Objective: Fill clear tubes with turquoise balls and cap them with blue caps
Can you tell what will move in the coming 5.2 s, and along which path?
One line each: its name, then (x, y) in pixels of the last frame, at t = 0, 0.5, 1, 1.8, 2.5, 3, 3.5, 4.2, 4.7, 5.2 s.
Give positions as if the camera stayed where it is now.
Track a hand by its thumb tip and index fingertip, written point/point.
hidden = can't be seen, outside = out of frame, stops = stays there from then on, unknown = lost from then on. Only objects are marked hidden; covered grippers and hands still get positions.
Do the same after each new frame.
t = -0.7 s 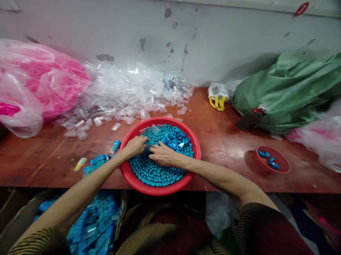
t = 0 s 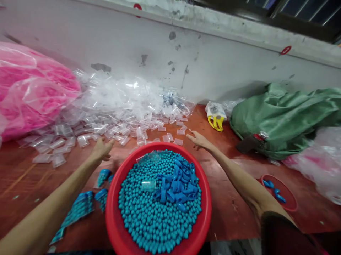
handful of clear tubes: (143, 132) (145, 130) (148, 127) (150, 154) (151, 164) stops
clear tube: (149, 185) (149, 185) (149, 185) (149, 185) (157, 191) (161, 192) (165, 194) (165, 192) (157, 202) (160, 201)

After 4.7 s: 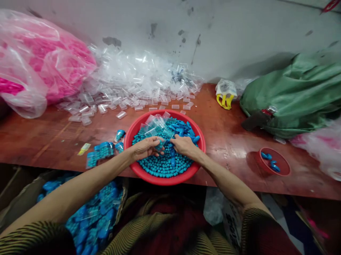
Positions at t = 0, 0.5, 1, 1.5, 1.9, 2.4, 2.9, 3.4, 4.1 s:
clear tube: (159, 145) (162, 145) (164, 144) (164, 148) (168, 147) (167, 145) (166, 146) (166, 148) (162, 142)
blue cap: hidden hidden hidden (169, 141) (177, 135) (169, 140) (168, 140) (168, 144) (163, 138)
left hand: (163, 142)/(164, 141) (170, 150)/(168, 148) (169, 141)/(167, 142) (170, 147)/(167, 145) (174, 151)/(171, 149) (172, 143)/(169, 142) (170, 145)/(169, 134) (170, 147)/(171, 140) (168, 143)/(166, 132)
right hand: (173, 144)/(171, 144) (173, 141)/(172, 140) (172, 134)/(166, 133) (171, 143)/(165, 138) (177, 137)/(174, 137) (172, 140)/(172, 142) (171, 142)/(169, 148) (172, 146)/(170, 153) (163, 143)/(163, 134)

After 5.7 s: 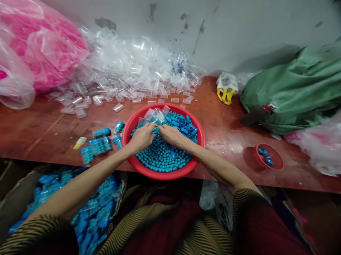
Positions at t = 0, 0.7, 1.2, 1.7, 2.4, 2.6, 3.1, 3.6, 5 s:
clear tube: (157, 131) (164, 138) (153, 150) (166, 144) (168, 143) (167, 144) (166, 144) (161, 146) (161, 145)
blue cap: hidden hidden hidden (175, 135) (169, 136) (170, 135) (167, 139) (162, 141) (161, 139)
left hand: (157, 135)/(158, 128) (164, 140)/(163, 136) (153, 154)/(153, 153) (172, 145)/(168, 143) (173, 142)/(169, 140) (171, 142)/(169, 139) (170, 143)/(169, 135) stops
right hand: (162, 133)/(159, 130) (169, 140)/(164, 130) (171, 158)/(172, 150) (179, 141)/(173, 133) (175, 138)/(170, 135) (176, 138)/(172, 136) (174, 141)/(169, 137) (170, 145)/(163, 143) (156, 155)/(160, 132)

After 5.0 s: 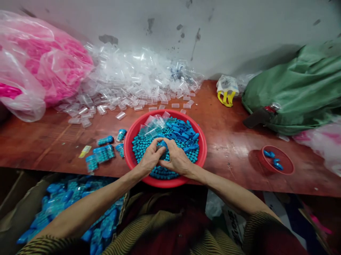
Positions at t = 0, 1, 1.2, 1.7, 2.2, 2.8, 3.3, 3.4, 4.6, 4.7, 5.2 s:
clear tube: (162, 151) (107, 155) stops
blue cap: (163, 145) (109, 148) stops
clear tube: hidden hidden hidden (153, 132) (147, 139) (158, 157) (168, 151) (168, 151) (164, 147) stops
left hand: (168, 148)/(167, 142) (111, 147)/(112, 141) (136, 140)/(136, 136) (153, 137)/(154, 134) (148, 143)/(149, 141) (158, 162)/(160, 160) (175, 149)/(174, 149) (174, 152)/(172, 148) (170, 148)/(167, 144) (168, 147)/(166, 140) (167, 148)/(166, 136)
right hand: (158, 162)/(161, 139) (167, 154)/(165, 151) (160, 136)/(157, 136) (157, 134)/(156, 132) (172, 138)/(170, 138) (166, 151)/(162, 150) (170, 144)/(164, 142) (168, 140)/(164, 136) (169, 142)/(163, 140) (169, 142)/(164, 139) (171, 143)/(166, 139)

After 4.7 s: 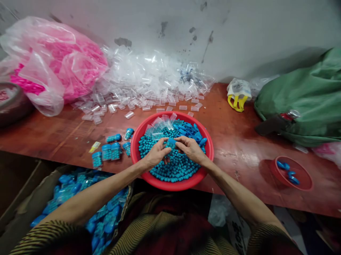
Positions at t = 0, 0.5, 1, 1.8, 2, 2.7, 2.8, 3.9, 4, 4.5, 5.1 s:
clear tube: (169, 148) (170, 147) (168, 147) (170, 151) (171, 152) (170, 154) (170, 152) (171, 154) (171, 154) (169, 159) (117, 143)
blue cap: (172, 142) (173, 140) (172, 141) (173, 145) (172, 146) (172, 148) (171, 147) (172, 146) (171, 146) (168, 149) (119, 137)
left hand: (174, 149)/(172, 142) (173, 150)/(173, 138) (172, 150)/(172, 141) (174, 152)/(174, 143) (174, 153)/(173, 141) (173, 152)/(174, 145) (173, 151)/(174, 144) (177, 150)/(176, 144) (176, 149)/(176, 143) (176, 153)/(174, 150) (119, 139)/(118, 131)
right hand: (175, 144)/(170, 141) (177, 145)/(173, 140) (172, 147)/(175, 150) (178, 149)/(170, 144) (178, 148)/(173, 146) (177, 155)/(171, 153) (178, 155)/(172, 150) (162, 161)/(170, 140) (163, 160)/(169, 139) (161, 166)/(166, 144) (180, 140)/(181, 139)

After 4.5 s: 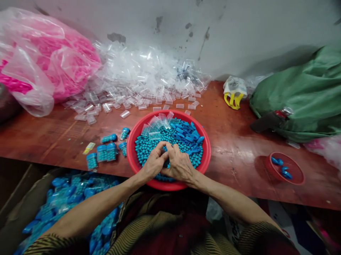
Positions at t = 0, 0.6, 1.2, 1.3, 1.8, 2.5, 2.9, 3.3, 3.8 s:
clear tube: (166, 159) (112, 144) (118, 139) stops
blue cap: (165, 149) (114, 138) (124, 138) stops
clear tube: (155, 136) (155, 136) (159, 137) (160, 140) (172, 149) (169, 144) stops
blue cap: hidden hidden (179, 135) (182, 135) (190, 135) (181, 141) (178, 132) (171, 141) (174, 139)
left hand: (173, 152)/(171, 149) (114, 140)/(112, 132) (159, 139)/(158, 135) (159, 142)/(159, 136) (171, 154)/(172, 151) (174, 144)/(170, 141) (173, 144)/(169, 142) (173, 145)/(167, 144) (172, 145)/(170, 138)
right hand: (158, 166)/(163, 144) (177, 139)/(178, 138) (178, 140)/(176, 133) (179, 142)/(179, 135) (186, 138)/(186, 134) (184, 146)/(182, 148) (176, 143)/(177, 143) (175, 145)/(171, 136) (179, 143)/(174, 138)

